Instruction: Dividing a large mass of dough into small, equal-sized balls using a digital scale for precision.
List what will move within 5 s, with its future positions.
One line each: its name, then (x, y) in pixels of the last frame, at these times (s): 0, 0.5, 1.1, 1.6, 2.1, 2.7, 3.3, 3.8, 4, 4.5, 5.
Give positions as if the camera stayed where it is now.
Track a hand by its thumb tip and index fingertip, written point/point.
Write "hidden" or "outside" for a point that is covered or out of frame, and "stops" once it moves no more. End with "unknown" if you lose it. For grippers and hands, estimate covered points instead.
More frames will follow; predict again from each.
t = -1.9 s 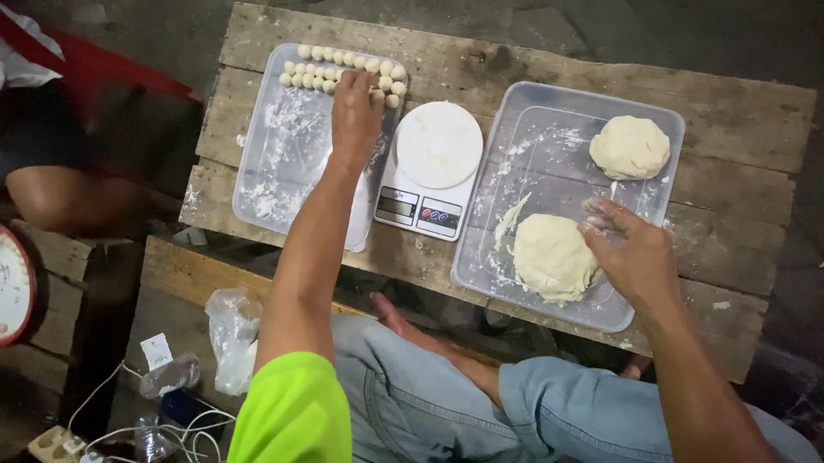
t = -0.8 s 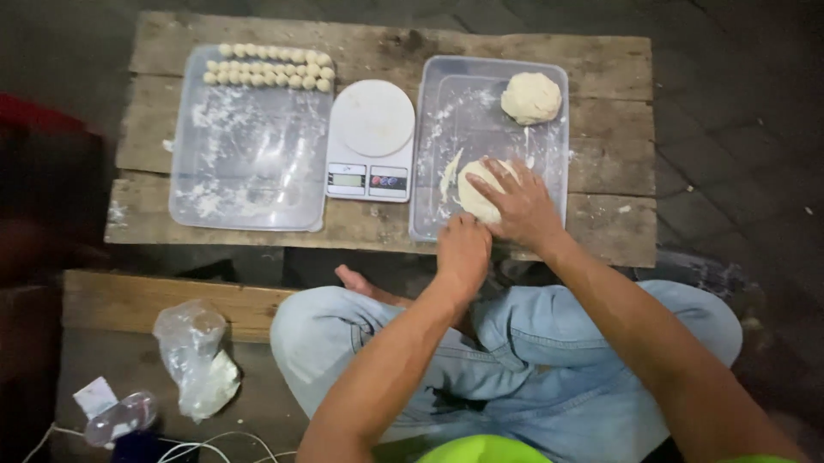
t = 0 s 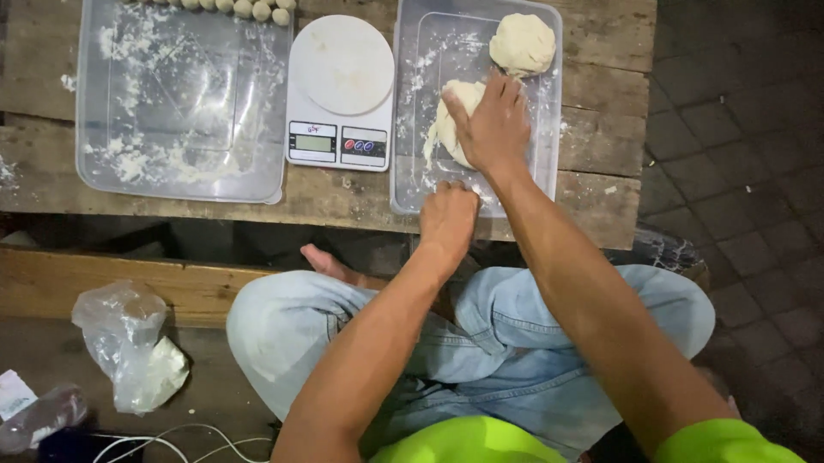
large dough mass: (463, 122) (466, 132) (477, 117) (483, 144) (474, 130) (484, 150) (467, 141) (481, 153) (487, 156) (472, 139) (471, 132)
left hand: (461, 203)/(461, 205) (466, 204)/(462, 205) (460, 210)/(463, 212) (461, 208)/(463, 210) (467, 205)/(466, 207) (463, 207)/(462, 210) (454, 207)/(457, 213) (454, 215)/(451, 218) (480, 194)/(469, 168) (493, 175)/(511, 134) (501, 168)/(503, 121)
right hand: (448, 96)/(491, 80) (446, 170)/(450, 108) (477, 78)/(484, 73) (487, 190)/(490, 152) (447, 118)/(445, 88) (486, 197)/(495, 155) (446, 128)/(460, 107) (513, 131)/(514, 118) (524, 182)/(527, 153) (501, 164)/(505, 152) (528, 158)/(521, 142)

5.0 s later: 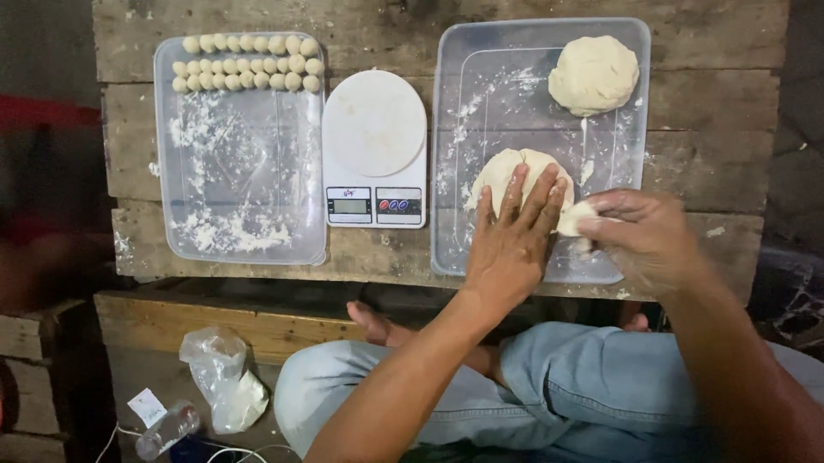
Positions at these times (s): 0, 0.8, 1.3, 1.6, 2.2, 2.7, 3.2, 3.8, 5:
small dough ball: (575, 219) (478, 158) (389, 142) (392, 143) (561, 205) (558, 211) (571, 212) (556, 213) (555, 223)
left hand: (557, 238)/(560, 182) (474, 161)/(482, 149) (377, 141)/(376, 133) (390, 156)/(382, 144) (550, 218)/(545, 202) (557, 207)/(545, 188) (560, 210)/(555, 208) (547, 214)/(544, 203) (544, 196)/(550, 223)
right hand: (592, 231)/(585, 208) (588, 196)/(577, 189) (570, 206)/(568, 197) (563, 211)/(566, 205) (560, 223)/(571, 193) (566, 223)/(577, 203) (578, 214)/(591, 200) (564, 224)/(568, 206) (562, 232)/(571, 207)

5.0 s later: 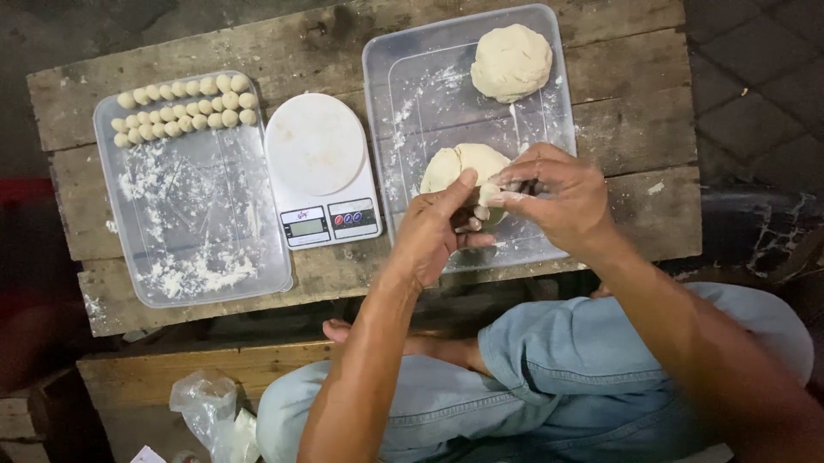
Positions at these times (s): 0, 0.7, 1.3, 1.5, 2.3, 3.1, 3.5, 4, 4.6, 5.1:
small dough ball: (491, 195) (493, 189) (489, 188) hidden hidden hidden hidden hidden (489, 234) (298, 194)
left hand: (470, 172)/(488, 196) (481, 184)/(483, 189) (483, 184)/(490, 170) (496, 199)/(523, 192) (523, 238)/(543, 229) (509, 210)/(525, 200) (515, 223)/(520, 223) (505, 214)/(517, 202) (507, 216)/(505, 209) (319, 198)/(312, 184)
right hand: (500, 203)/(502, 177) (509, 193)/(511, 179) (483, 212)/(494, 152) (488, 235)/(499, 141) (497, 258)/(508, 173) (493, 250)/(487, 162) (478, 226)/(472, 139) (472, 193)/(471, 122) outside (512, 317)/(498, 253)

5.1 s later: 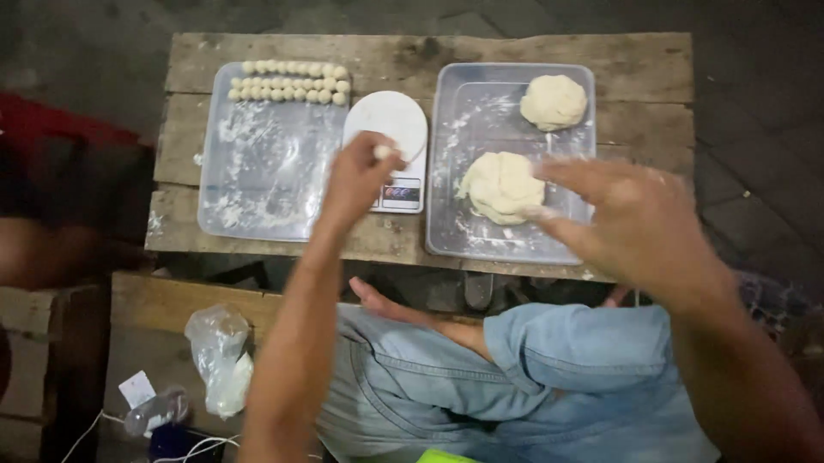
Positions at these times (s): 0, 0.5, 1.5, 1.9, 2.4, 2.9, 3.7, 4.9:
small dough ball: (382, 152) (248, 131) (254, 126) stops
small dough ball: hidden hidden hidden hidden hidden (531, 205) (516, 174) (407, 131)
left hand: (394, 161)/(392, 151) (250, 136)/(246, 126) (253, 126)/(232, 98) (498, 213)/(496, 167) (503, 221)/(521, 182) (500, 222)/(518, 180) (506, 184)/(508, 167) (387, 135)/(381, 120)
right hand: (541, 219)/(538, 170) (528, 215)/(533, 196) (543, 202)/(543, 183) (520, 211)/(536, 183) (524, 208)/(536, 191) (539, 208)/(543, 194) (539, 189)/(524, 178) (517, 197)/(516, 188)

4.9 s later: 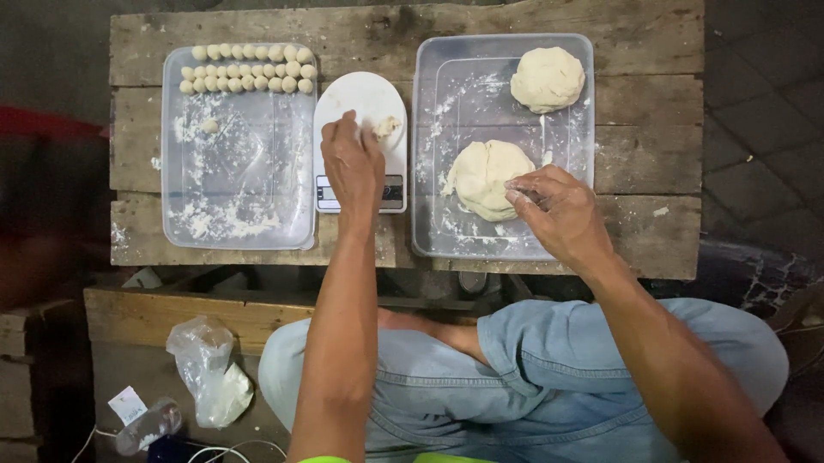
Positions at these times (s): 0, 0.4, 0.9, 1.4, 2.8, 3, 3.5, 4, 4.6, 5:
small dough ball: (385, 126) (449, 139) (505, 179) (518, 189) (521, 193) (509, 180) (512, 190) (518, 186) hidden hidden
left hand: (363, 132)/(355, 115) (443, 149)/(438, 146) (513, 192)/(502, 164) (513, 189)/(501, 183) (524, 189)/(520, 191) (512, 192)/(502, 170) (502, 181)/(505, 186) (510, 179)/(517, 185) (534, 220)/(560, 213) (521, 236)/(575, 207)
right hand: (512, 199)/(510, 188) (507, 197)/(516, 170) (523, 195)/(524, 180) (532, 188)/(533, 181) (515, 202)/(521, 186) (512, 206)/(525, 168) (516, 199)/(527, 181) (504, 212)/(521, 173) (493, 297)/(493, 187) (500, 358)/(515, 260)

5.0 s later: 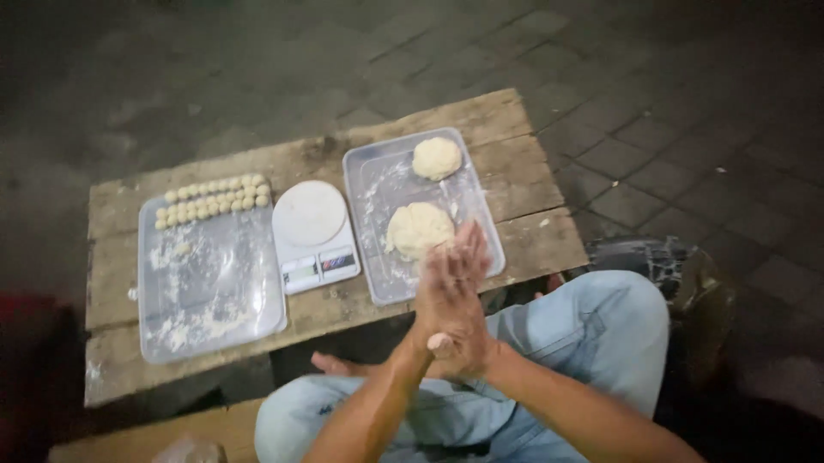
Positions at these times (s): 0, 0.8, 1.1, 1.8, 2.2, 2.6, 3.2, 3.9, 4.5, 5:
left hand: (436, 254)/(469, 228) (446, 321)/(467, 291) (460, 281)/(471, 271) (419, 280)/(429, 258) (439, 257)/(451, 254) (430, 257)/(438, 250) (387, 239)/(384, 231) (199, 247)/(194, 220) (202, 254)/(193, 242) (197, 253)/(188, 240)
right hand: (435, 336)/(430, 264) (482, 422)/(459, 317) (469, 364)/(453, 263) (406, 284)/(388, 232) (421, 272)/(407, 214) (394, 291)/(362, 234) (417, 242)/(395, 202) (467, 224)/(457, 214) (464, 230)/(461, 215) (459, 230)/(456, 217)

